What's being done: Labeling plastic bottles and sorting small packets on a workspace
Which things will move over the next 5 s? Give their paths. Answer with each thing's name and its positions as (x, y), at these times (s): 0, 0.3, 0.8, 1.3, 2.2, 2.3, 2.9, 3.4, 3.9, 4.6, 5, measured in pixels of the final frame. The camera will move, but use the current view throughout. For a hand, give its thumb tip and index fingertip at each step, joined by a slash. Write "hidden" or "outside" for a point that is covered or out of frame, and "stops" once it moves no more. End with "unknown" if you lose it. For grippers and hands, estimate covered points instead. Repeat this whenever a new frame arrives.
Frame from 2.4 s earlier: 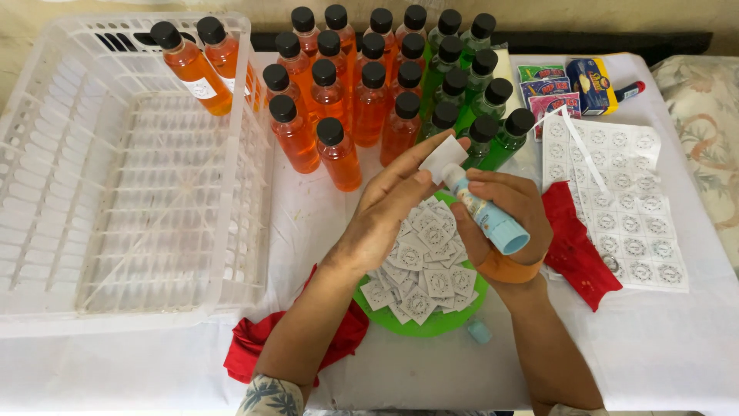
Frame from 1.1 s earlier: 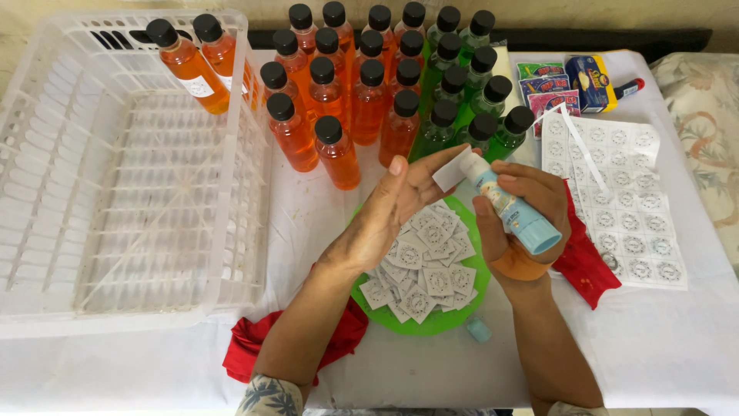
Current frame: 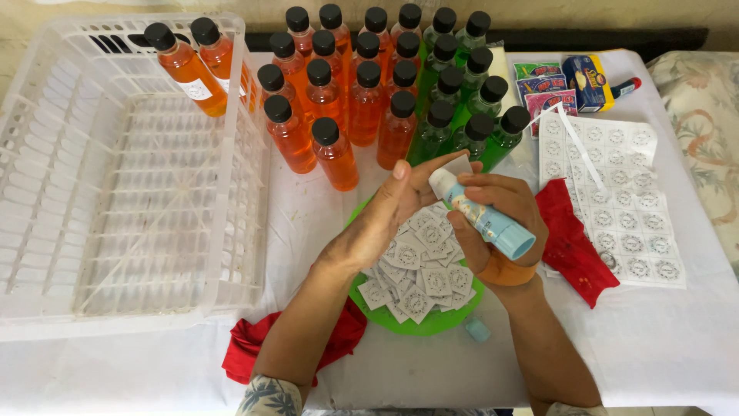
light blue glue stick: (482, 215) (476, 214) (489, 212) (451, 193) (425, 225) stops
white printed paper label: (454, 169) (445, 167) (436, 172) (400, 162) (454, 269) (451, 277) (447, 227) (446, 181) (444, 187) (521, 165) (509, 170)
left hand: (396, 164)/(465, 154) (392, 157)/(457, 145) (424, 173)/(453, 145) (375, 158)/(414, 139) (453, 267)/(480, 284) (504, 300)/(539, 317) (416, 206)/(455, 174) (432, 195)/(425, 137) (427, 198)/(428, 141) (339, 168)/(315, 138) (357, 167)/(340, 136)
right hand: (451, 211)/(473, 195) (443, 207)/(464, 194) (461, 200)/(478, 187) (439, 210)/(453, 195) (476, 236)/(467, 223) (469, 246)/(456, 229) (458, 218)/(449, 221) (454, 194)/(463, 184) (463, 188)/(467, 183) (540, 173)/(549, 169) (529, 178)/(537, 173)

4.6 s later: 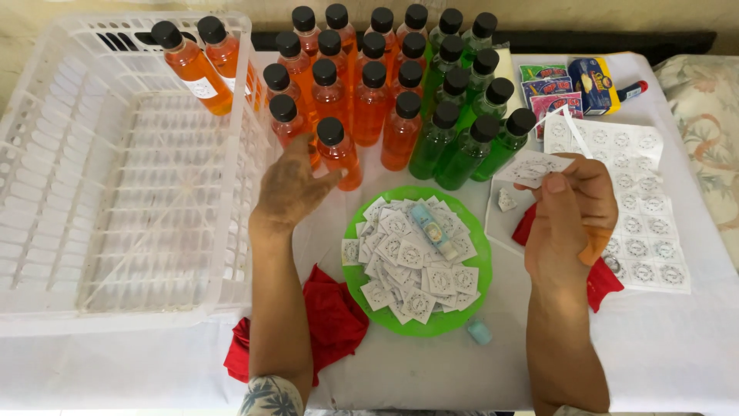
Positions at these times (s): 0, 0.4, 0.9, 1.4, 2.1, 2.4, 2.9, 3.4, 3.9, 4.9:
white printed paper label: (532, 169) (520, 174) (484, 195) (444, 209) (446, 204) (444, 203) (434, 202) (454, 220) (444, 212) (444, 203)
orange bottle with black cap: (338, 155) (352, 151) (416, 161) (428, 166) (439, 167) (438, 169) (438, 168) (450, 185) (444, 179) (431, 169)
left hand: (346, 169)/(322, 138) (364, 168)/(347, 136) (403, 164)/(432, 119) (414, 174)/(444, 125) (445, 199)/(444, 124) (441, 195)/(441, 125) (437, 196)/(439, 127) (455, 215)/(456, 140) (441, 196)/(449, 129) (433, 188)/(432, 124)
right hand: (552, 177)/(561, 173) (540, 182)/(548, 177) (503, 198)/(506, 197) (461, 217)/(470, 207) (466, 216)/(472, 199) (465, 216)/(467, 199) (450, 208)/(476, 177) (485, 200)/(495, 167) (468, 200)/(479, 160) (428, 228)/(470, 159)

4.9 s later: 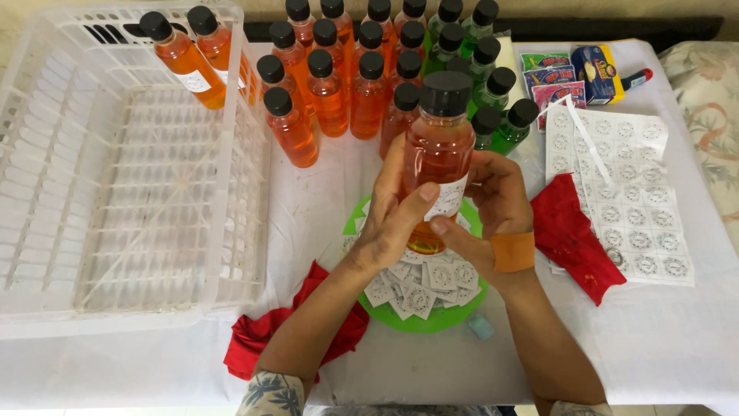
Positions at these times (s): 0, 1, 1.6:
white printed paper label: (447, 198) (462, 224) (454, 214)
orange bottle with black cap: (436, 164) (469, 184) (457, 183)
left hand: (436, 183)/(435, 116) (450, 200)/(472, 138) (441, 187)/(464, 139)
right hand: (431, 223)/(473, 152) (451, 215)/(495, 142) (478, 200)/(487, 144)

